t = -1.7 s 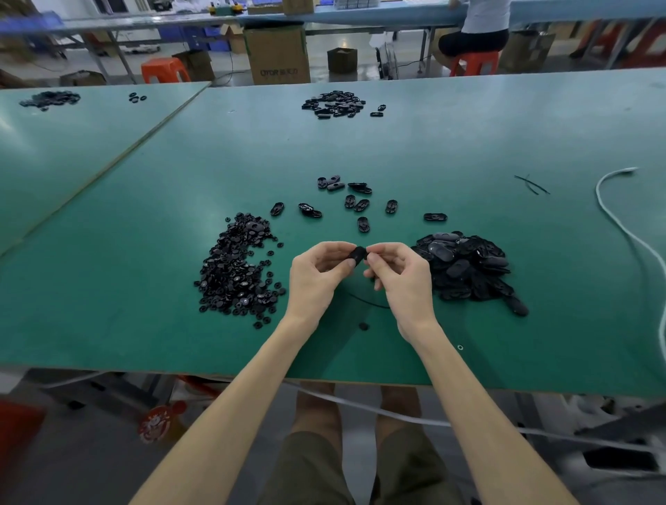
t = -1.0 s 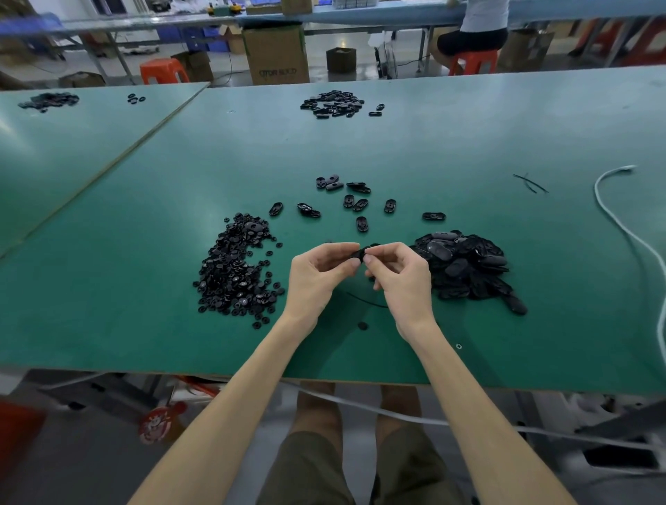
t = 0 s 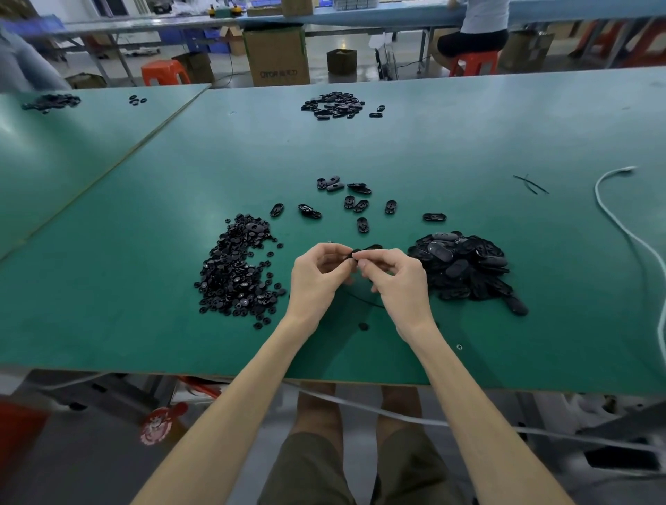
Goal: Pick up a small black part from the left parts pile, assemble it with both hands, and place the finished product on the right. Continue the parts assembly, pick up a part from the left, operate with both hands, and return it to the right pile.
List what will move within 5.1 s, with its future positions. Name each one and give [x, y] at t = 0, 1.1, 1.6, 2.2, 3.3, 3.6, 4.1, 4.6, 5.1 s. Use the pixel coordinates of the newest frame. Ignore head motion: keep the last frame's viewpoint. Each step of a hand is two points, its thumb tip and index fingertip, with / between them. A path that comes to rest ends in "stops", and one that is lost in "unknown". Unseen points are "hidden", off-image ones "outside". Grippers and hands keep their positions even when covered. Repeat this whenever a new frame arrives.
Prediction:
black oval plastic shell: [355, 254] [361, 258] [367, 242] [436, 226] stops
left hand: [354, 262]/[350, 255] [356, 269]/[356, 261] [360, 250]/[359, 242] [372, 231]/[375, 224] [276, 238]/[276, 235] [274, 248]/[273, 248] [301, 242]/[299, 245] [327, 254]/[327, 254] [347, 251]/[345, 254]
right hand: [362, 261]/[355, 256] [366, 260]/[364, 258] [379, 252]/[373, 247] [379, 261]/[372, 254] [371, 264]/[369, 255] [372, 266]/[366, 257] [373, 265]/[369, 256] [370, 262]/[367, 256] [364, 262]/[364, 256]

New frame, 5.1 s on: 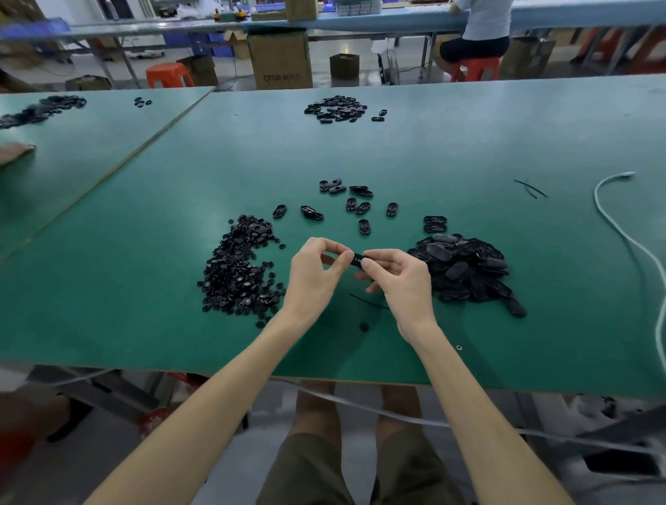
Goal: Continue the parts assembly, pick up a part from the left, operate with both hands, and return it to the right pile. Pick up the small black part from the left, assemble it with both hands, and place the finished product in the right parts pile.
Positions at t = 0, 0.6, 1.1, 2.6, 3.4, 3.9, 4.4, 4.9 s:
black oval plastic shell: [308, 210] [308, 210] [308, 210] [308, 210] [308, 210] [309, 206] [320, 222] [333, 242]
black oval plastic shell: [315, 216] [315, 216] [315, 216] [315, 216] [315, 216] [328, 223] [341, 231] [342, 230]
left hand: [349, 252]/[346, 255] [356, 262]/[350, 260] [356, 269]/[354, 256] [355, 274]/[353, 266] [434, 227]/[436, 221] [340, 226]/[334, 211] [321, 237]/[332, 230] [323, 236]/[319, 225]
right hand: [365, 263]/[365, 257] [363, 263]/[363, 257] [365, 261]/[361, 256] [364, 266]/[364, 264] [383, 272]/[372, 267] [378, 265]/[371, 256] stops

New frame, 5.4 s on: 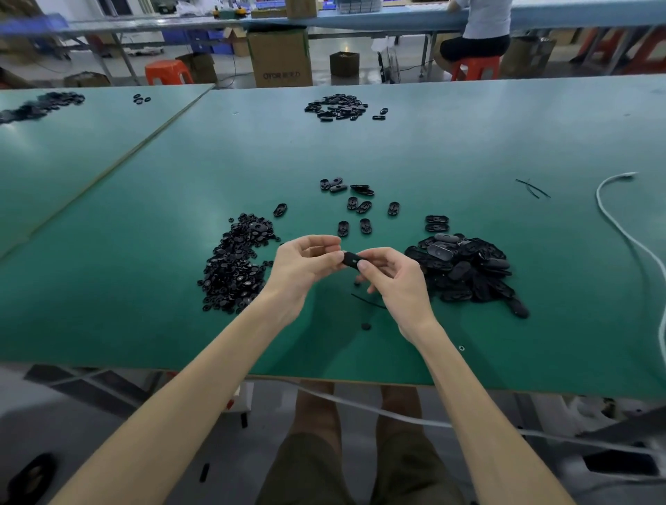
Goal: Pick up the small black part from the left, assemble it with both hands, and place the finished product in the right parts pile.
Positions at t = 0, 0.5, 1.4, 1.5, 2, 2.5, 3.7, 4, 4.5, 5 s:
left hand: [341, 258]/[338, 246] [297, 295]/[298, 288] [349, 265]/[345, 257] [349, 263]/[346, 258] [344, 265]/[344, 265] [341, 267]/[342, 269] [347, 272]/[347, 265] [352, 268]/[347, 266] [345, 271]/[351, 269] [345, 273]/[350, 271]

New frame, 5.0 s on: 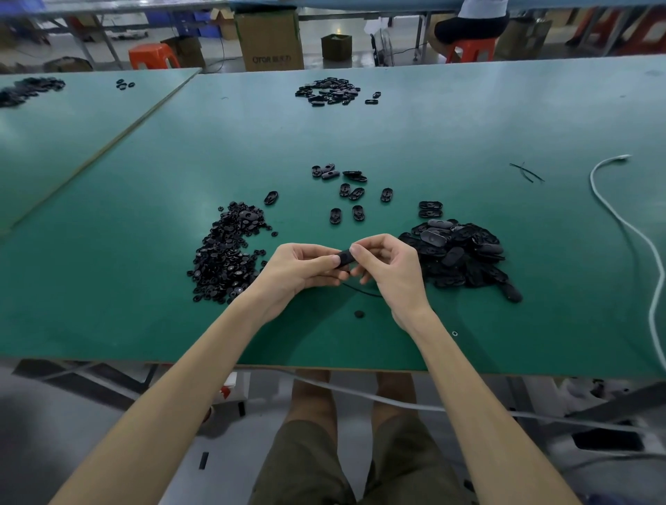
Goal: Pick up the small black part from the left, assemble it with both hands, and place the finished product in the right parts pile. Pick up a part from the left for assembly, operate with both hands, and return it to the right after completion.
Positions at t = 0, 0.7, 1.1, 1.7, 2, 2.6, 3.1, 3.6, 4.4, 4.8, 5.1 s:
black oval plastic shell: [335, 216] [335, 216] [335, 216] [335, 216] [335, 216] [335, 216] [335, 216] [335, 216] [344, 228] [354, 249] [356, 249]
left hand: [338, 262]/[343, 259] [337, 254]/[342, 255] [333, 253]/[336, 253] [337, 259]/[343, 257] [336, 257]/[341, 259] [332, 262]/[338, 264] [334, 257]/[340, 260] [439, 232]/[439, 226] [328, 224]/[339, 218] [334, 246]/[339, 238] [260, 228]/[271, 217]
right hand: [353, 248]/[356, 250] [344, 254]/[351, 260] [348, 246]/[355, 251] [350, 249]/[351, 255] [348, 250]/[351, 256] [345, 256]/[348, 261] [349, 252]/[351, 258] [369, 261]/[367, 262] [366, 249]/[359, 249] stops

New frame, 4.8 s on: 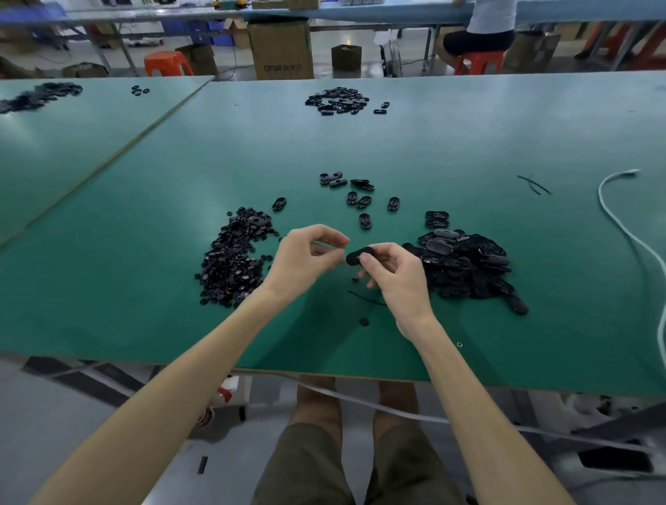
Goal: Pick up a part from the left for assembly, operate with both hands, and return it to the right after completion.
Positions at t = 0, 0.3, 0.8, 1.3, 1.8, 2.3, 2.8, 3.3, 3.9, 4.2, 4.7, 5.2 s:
left hand: [340, 253]/[345, 244] [267, 233]/[278, 222] [282, 235]/[284, 235] [340, 254]/[348, 254] [350, 257]/[345, 250] [351, 253]/[342, 246] [351, 254]/[348, 247] [361, 247]/[364, 238] [356, 260]/[363, 246] [356, 258]/[365, 247] [353, 262]/[366, 250] [358, 259]/[365, 247]

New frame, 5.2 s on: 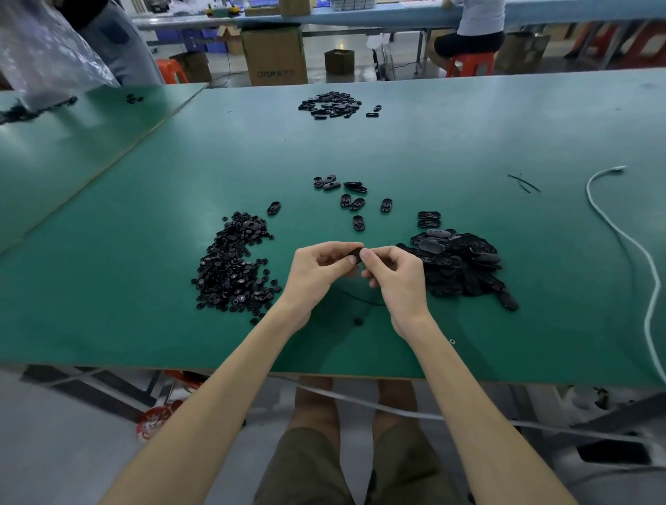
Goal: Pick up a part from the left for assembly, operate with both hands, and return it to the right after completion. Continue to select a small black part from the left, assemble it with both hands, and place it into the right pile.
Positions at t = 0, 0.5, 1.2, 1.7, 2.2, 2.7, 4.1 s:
black oval plastic shell: [356, 255] [352, 258] [456, 245] stops
black oval plastic shell: [358, 223] [358, 223] [358, 223] [357, 229] [350, 251] [352, 253] [353, 259]
left hand: [351, 261]/[358, 249] [348, 265]/[355, 253] [415, 228]/[422, 215] [357, 232]/[357, 229] [341, 243]/[348, 244] [266, 257]/[262, 257] [344, 259]/[344, 257]
right hand: [364, 253]/[362, 259] [362, 254]/[360, 261] [375, 268]/[370, 268] [376, 260]/[364, 255] [361, 256]/[361, 252] [362, 260]/[360, 254] [358, 263]/[351, 253]

